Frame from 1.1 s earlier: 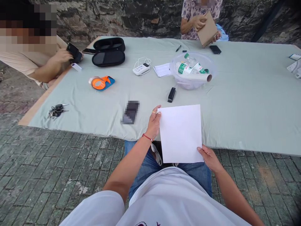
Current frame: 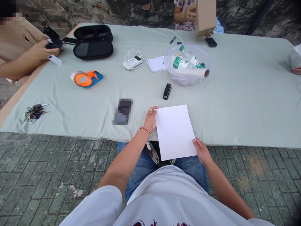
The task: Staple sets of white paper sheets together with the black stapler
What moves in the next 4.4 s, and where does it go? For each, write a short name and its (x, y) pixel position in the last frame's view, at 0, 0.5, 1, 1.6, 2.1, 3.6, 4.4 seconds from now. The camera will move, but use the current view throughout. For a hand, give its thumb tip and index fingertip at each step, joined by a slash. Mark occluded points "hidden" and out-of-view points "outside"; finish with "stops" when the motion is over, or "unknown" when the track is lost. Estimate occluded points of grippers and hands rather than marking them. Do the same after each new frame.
left hand: (158, 110)/(157, 109) (157, 109)/(158, 108) (161, 112)/(163, 112) (161, 116)/(164, 115) (164, 117)/(167, 118) stops
right hand: (193, 140)/(189, 140) (193, 140)/(188, 138) (194, 138)/(189, 137) (193, 138)/(188, 135) (194, 125)/(189, 123) (167, 103)/(165, 103) (165, 103)/(166, 107)

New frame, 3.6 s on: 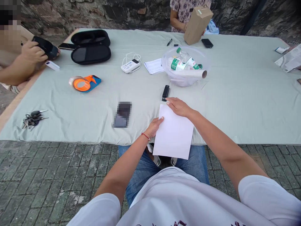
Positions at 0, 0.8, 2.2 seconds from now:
stack of white paper sheets: (174, 131) (172, 133) (168, 126)
left hand: (165, 117)/(167, 120) (164, 117)/(166, 120) (161, 112)/(158, 114)

